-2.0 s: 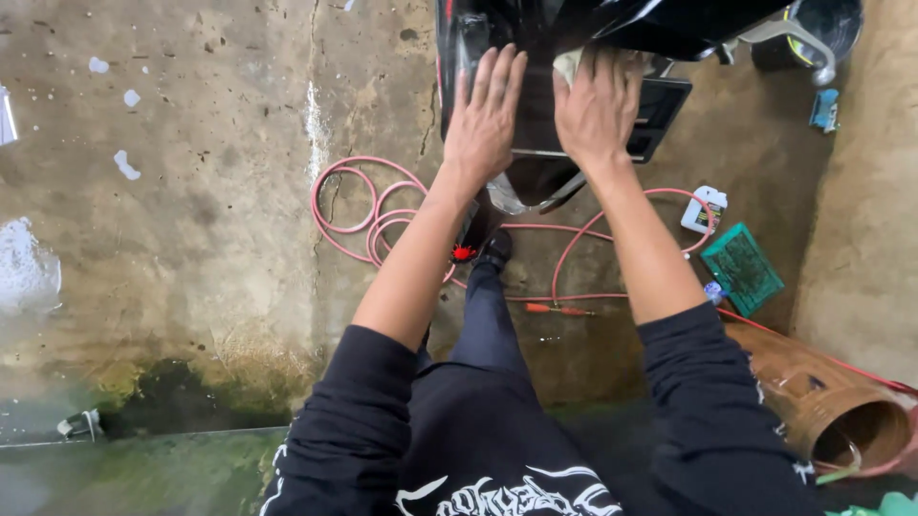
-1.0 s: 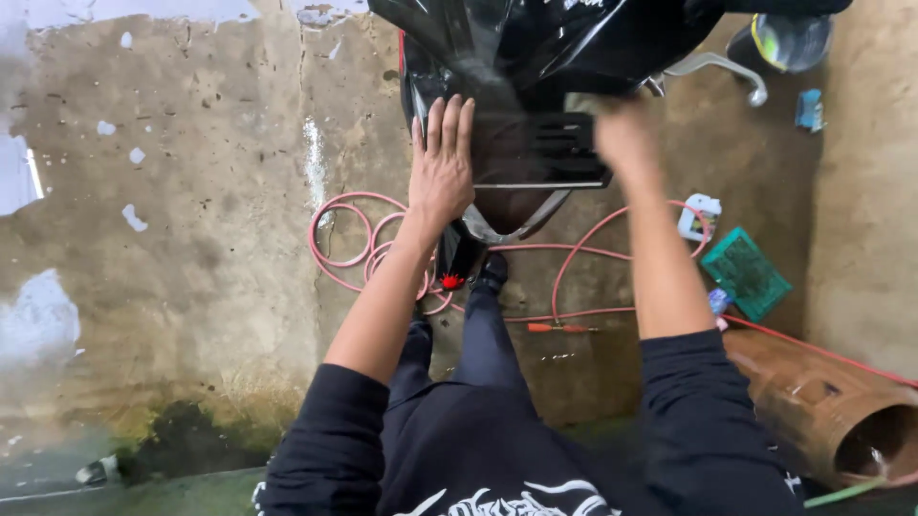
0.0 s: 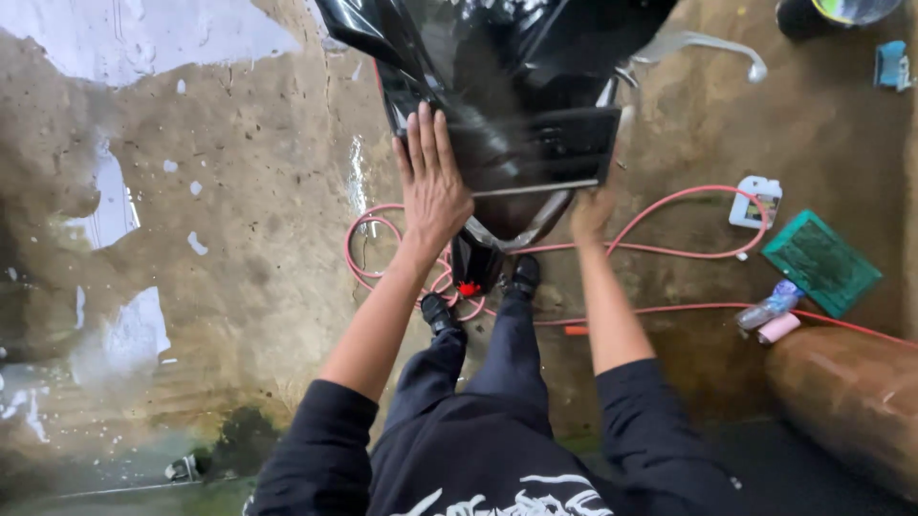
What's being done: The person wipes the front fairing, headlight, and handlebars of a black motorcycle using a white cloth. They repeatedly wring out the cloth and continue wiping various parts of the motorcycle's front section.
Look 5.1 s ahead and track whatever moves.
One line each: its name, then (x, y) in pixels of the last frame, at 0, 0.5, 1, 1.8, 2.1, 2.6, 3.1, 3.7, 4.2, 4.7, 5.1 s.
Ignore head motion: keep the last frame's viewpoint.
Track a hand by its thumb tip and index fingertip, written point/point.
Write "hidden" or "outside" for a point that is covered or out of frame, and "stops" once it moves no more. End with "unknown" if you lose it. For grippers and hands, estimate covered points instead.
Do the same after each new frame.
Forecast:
white cloth: (622, 126) (584, 103) (549, 195) (570, 124) (488, 122) (486, 133) (474, 54) (523, 105) (384, 97) (413, 100) (386, 56)
left hand: (452, 186)/(439, 114) (500, 162)/(495, 115) (451, 197)/(464, 137) (385, 232)/(371, 191) (385, 249)/(386, 212) (426, 199)/(410, 164) (404, 221)/(399, 179) (429, 200)/(395, 150) (411, 142)/(379, 103) (397, 103)/(385, 90) (402, 54)/(363, 31)
right hand: (578, 182)/(605, 154) (572, 138)/(591, 83) (546, 221)/(569, 190) (595, 134)/(630, 115) (442, 125)/(456, 108) (481, 165)/(482, 148) (478, 85)/(500, 46) (509, 147)/(539, 113) (388, 159)/(378, 119) (469, 212)/(457, 193) (483, 244)/(476, 230)

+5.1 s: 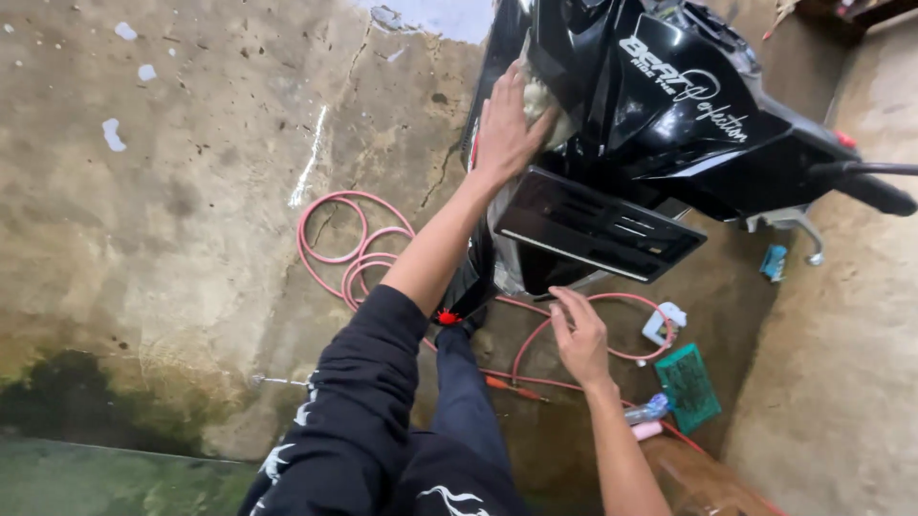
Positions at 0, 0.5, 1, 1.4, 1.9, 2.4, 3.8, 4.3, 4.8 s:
white cloth: (536, 100) (526, 142) (553, 159) (508, 176) (518, 120) (510, 155) (578, 210) (662, 256) (671, 329)
left hand: (555, 108)/(527, 68) (527, 177)/(547, 151) (534, 186)/(573, 170) (506, 216)/(526, 185) (522, 134)/(524, 96) (508, 195)/(513, 156) (527, 253)/(526, 225) (557, 227)/(566, 202) (562, 226)/(562, 202)
right hand: (555, 307)/(550, 291) (571, 218)/(603, 189) (563, 229)/(593, 192) (558, 230)/(590, 190) (563, 256)/(592, 216) (539, 306)/(562, 274) (525, 216)/(556, 188) (647, 296)/(667, 275) (677, 320)/(690, 326)

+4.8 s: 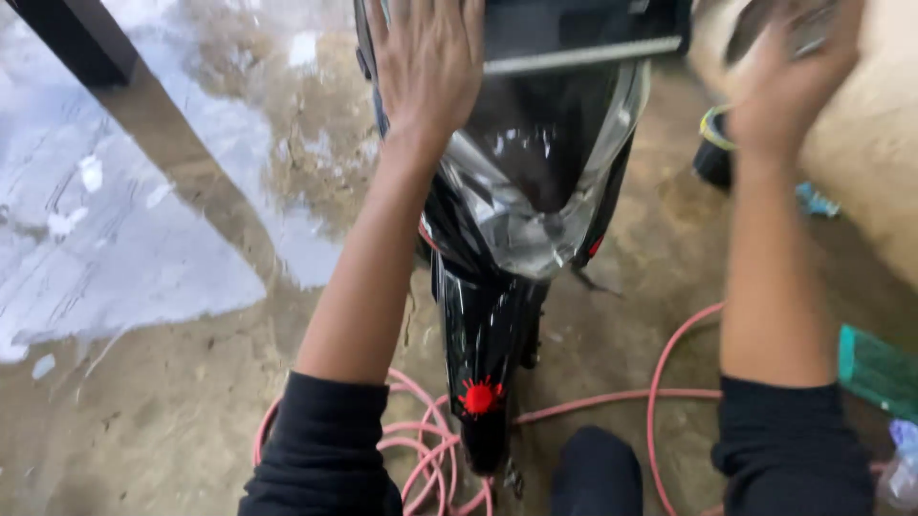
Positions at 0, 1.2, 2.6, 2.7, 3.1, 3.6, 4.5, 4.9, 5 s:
white cloth: (796, 26) outside (555, 106) (560, 104) (570, 168) (546, 146) (504, 105) (484, 138) (471, 153)
left hand: outside (524, 80)/outside (526, 78)/outside (520, 84)/outside (552, 200)/(547, 140) (538, 197)/(517, 126) (488, 182)/(464, 124) (538, 241)/(495, 177) (536, 219)/(486, 160)
right hand: outside outside (507, 142)/(528, 104) (518, 140)/(527, 89) (533, 237)/(543, 202) (638, 64)/(637, 62) (459, 152)/(469, 107) (472, 199)/(472, 161) (473, 208)/(460, 165)

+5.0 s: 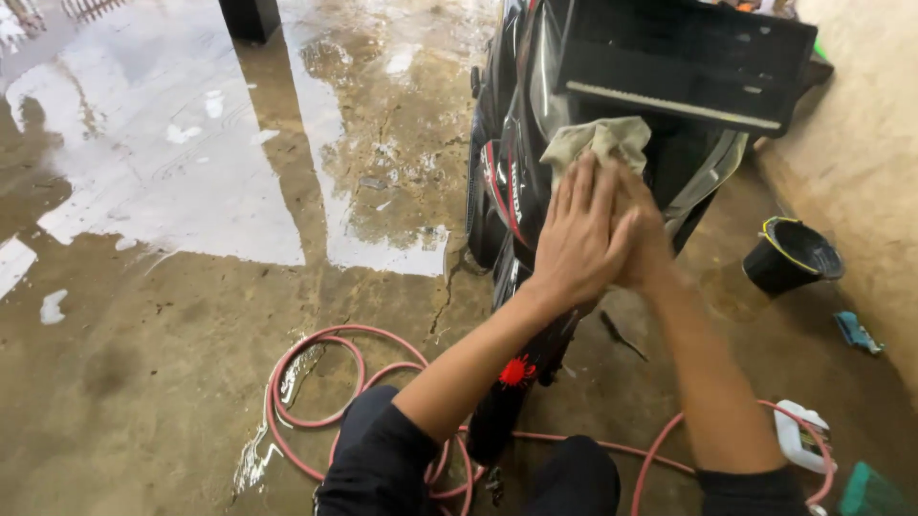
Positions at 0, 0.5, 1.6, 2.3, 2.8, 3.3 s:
white cloth: (597, 148) (594, 137) (536, 26) (538, 163) (572, 169) (576, 142)
left hand: (635, 213)/(608, 156) (612, 174)/(577, 124) (542, 60)/(526, 21) (579, 192)/(543, 157) (625, 195)/(606, 150) (608, 118)/(578, 87)
right hand: (578, 195)/(581, 157) (648, 180)/(640, 160) (566, 190)/(567, 170) (626, 172)/(617, 152) (642, 193)/(646, 175) (661, 226)/(661, 204)

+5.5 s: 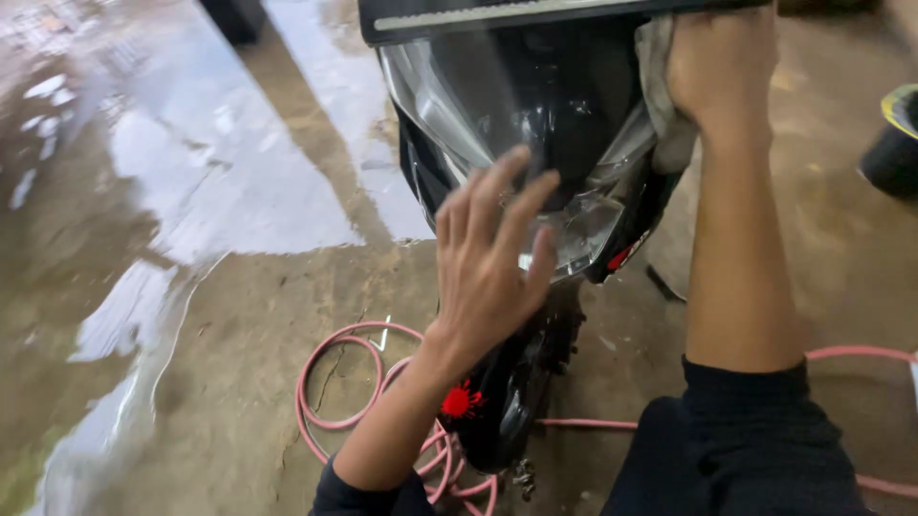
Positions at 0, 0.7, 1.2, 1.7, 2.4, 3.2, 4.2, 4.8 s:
white cloth: (663, 93) outside outside outside outside (629, 134) (634, 119) (446, 15)
left hand: (545, 223)/(550, 175) (585, 154)/(491, 130) (604, 135)/(491, 118) (580, 150)/(492, 115) (546, 162)/(472, 129) (581, 159)/(500, 91) (576, 148)/(470, 85) (549, 161)/(408, 138)
right hand: outside outside outside outside outside (582, 190)/(585, 126) (609, 162)/(608, 92) (404, 117)/(354, 71)

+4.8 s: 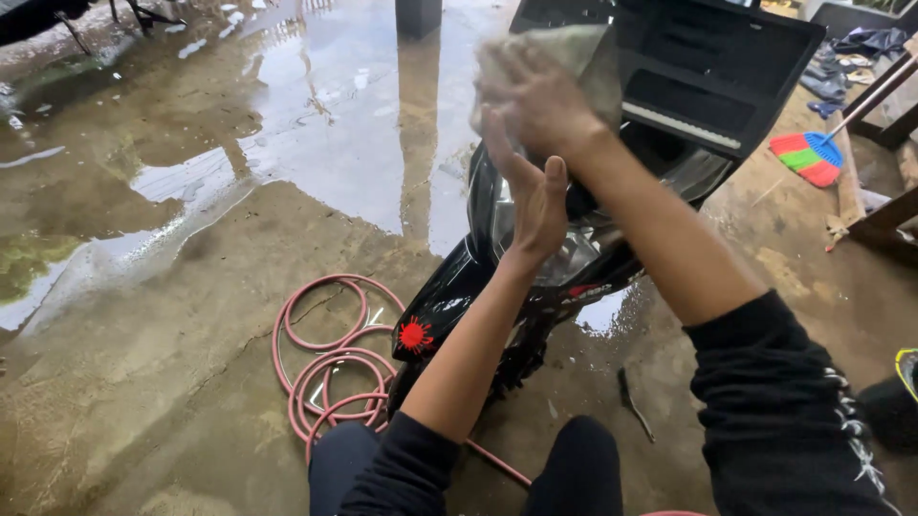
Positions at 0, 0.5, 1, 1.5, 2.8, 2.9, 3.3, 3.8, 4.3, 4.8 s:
white cloth: (552, 75) (566, 159) (563, 139) (557, 107) (591, 164) (589, 149) (603, 207) (703, 215) (645, 265) (697, 217)
left hand: (555, 160)/(489, 115) (594, 224)/(570, 157) (599, 188)/(569, 135) (575, 103)/(558, 90) (610, 206)/(612, 154) (593, 258)/(599, 211) (592, 213)/(593, 168) (637, 211)/(643, 139) (646, 215)/(651, 146) (639, 215)/(646, 158)
right hand: (494, 120)/(480, 77) (535, 181)/(538, 158) (576, 177)/(581, 131) (594, 237)/(596, 200) (552, 185)/(571, 120) (542, 183)/(565, 123) (544, 249)/(577, 210) (741, 162)/(714, 162) (626, 278)/(649, 258) (680, 220)/(677, 208)

